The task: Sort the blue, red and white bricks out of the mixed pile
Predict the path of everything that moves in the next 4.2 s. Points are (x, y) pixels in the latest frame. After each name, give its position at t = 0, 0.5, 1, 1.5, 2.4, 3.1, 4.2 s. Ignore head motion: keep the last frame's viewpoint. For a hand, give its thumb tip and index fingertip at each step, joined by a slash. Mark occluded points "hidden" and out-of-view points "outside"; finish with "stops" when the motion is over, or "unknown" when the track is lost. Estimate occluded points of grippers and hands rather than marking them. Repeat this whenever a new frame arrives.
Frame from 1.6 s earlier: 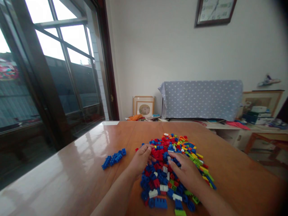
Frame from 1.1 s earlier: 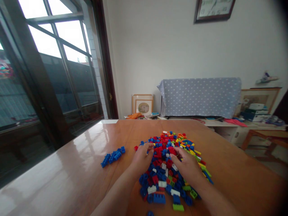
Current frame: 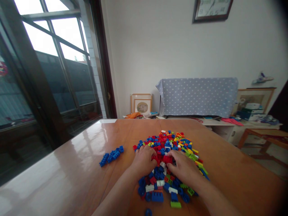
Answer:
bunch of red bricks: (168, 160) (171, 155) (168, 159) (167, 154) (160, 156) (166, 157) hidden
left hand: (153, 161)/(156, 157) (154, 156)/(157, 150) (156, 158)/(158, 149) (161, 160)/(163, 150) (162, 159)/(164, 149) (161, 167)/(166, 147) (143, 147)/(143, 144)
right hand: (170, 164)/(168, 159) (171, 159)/(169, 150) (168, 161)/(166, 156) (168, 154)/(167, 151) (165, 154)/(163, 152) (160, 161)/(160, 154) unknown

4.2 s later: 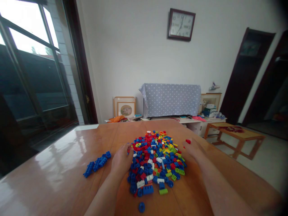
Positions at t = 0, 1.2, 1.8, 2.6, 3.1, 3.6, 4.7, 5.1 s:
pile of mixed colored bricks: (154, 159) (154, 159) (154, 159) (157, 163) (152, 155) (151, 153) (148, 153) (148, 153)
left hand: (132, 149)/(132, 146) (135, 151)/(135, 150) (143, 154)/(142, 149) outside/(152, 167) (152, 189)/(142, 161) (147, 181)/(138, 156) (147, 178)/(138, 157) (146, 174)/(139, 157)

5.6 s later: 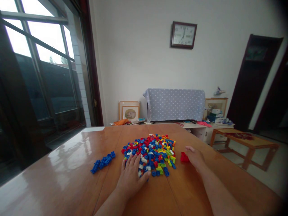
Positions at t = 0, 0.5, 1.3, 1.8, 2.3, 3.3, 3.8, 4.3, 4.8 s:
left hand: (147, 173)/(142, 157) (144, 168)/(140, 156) (128, 158)/(131, 153) (130, 159)/(132, 156) (130, 158)/(131, 155) (130, 158)/(130, 155) (130, 158)/(131, 156) (130, 157)/(131, 155) (136, 158)/(135, 152)
right hand: (187, 151)/(185, 148) (185, 149)/(184, 147) (142, 187)/(141, 177) (152, 163)/(151, 161) (160, 141)/(157, 141) (150, 141)/(150, 142) (150, 144)/(150, 143) (151, 140)/(150, 141) (146, 143)/(147, 149)

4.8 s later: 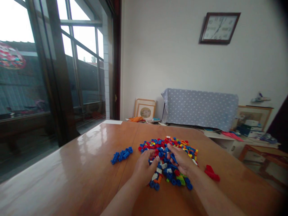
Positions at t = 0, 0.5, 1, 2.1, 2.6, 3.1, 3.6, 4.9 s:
blue brick: hidden (163, 166) (169, 167) (133, 153) stops
left hand: (157, 159)/(156, 152) (142, 154)/(141, 155) (154, 159)/(153, 151) (131, 156)/(131, 156) (136, 158)/(137, 157) (138, 157)/(139, 155) (145, 160)/(147, 158) (150, 164)/(153, 160)
right hand: (168, 145)/(168, 151) (158, 152)/(156, 155) (165, 152)/(162, 154) (175, 146)/(170, 149) (184, 146)/(182, 147) (179, 156)/(178, 157) (184, 153)/(182, 148) (177, 154)/(175, 150)

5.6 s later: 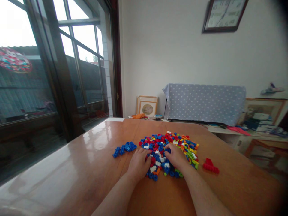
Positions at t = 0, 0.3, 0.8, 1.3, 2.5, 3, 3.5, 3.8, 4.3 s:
small blue brick: (168, 151) (170, 147) (151, 155) hidden (133, 149) hidden hidden hidden hidden
left hand: (150, 157)/(153, 153) (150, 157)/(153, 153) (152, 157)/(154, 153) (145, 151)/(144, 145) (133, 155)/(132, 149) (132, 154)/(135, 150) (139, 155)/(142, 154) (140, 156)/(142, 154) (140, 158)/(142, 155)
right hand: (167, 152)/(166, 149) (168, 149)/(166, 146) (154, 155)/(153, 150) (158, 150)/(157, 145) (163, 145)/(162, 144) (165, 145)/(163, 144) (165, 147)/(164, 147) stops

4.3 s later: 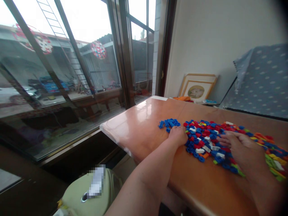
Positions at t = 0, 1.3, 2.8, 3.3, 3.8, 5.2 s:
small blue brick: hidden hidden (199, 121) (200, 125) (195, 121) (176, 117)
left hand: (184, 134)/(186, 133) (212, 132)/(212, 128) (202, 124)/(202, 121) (201, 128)/(201, 126) (202, 124)/(201, 123) (179, 117)/(177, 118)
right hand: (227, 134)/(223, 132) (259, 131)/(249, 129) (240, 133)/(236, 128) (243, 136)/(237, 131) (229, 141)/(225, 135) (235, 130)/(230, 132)

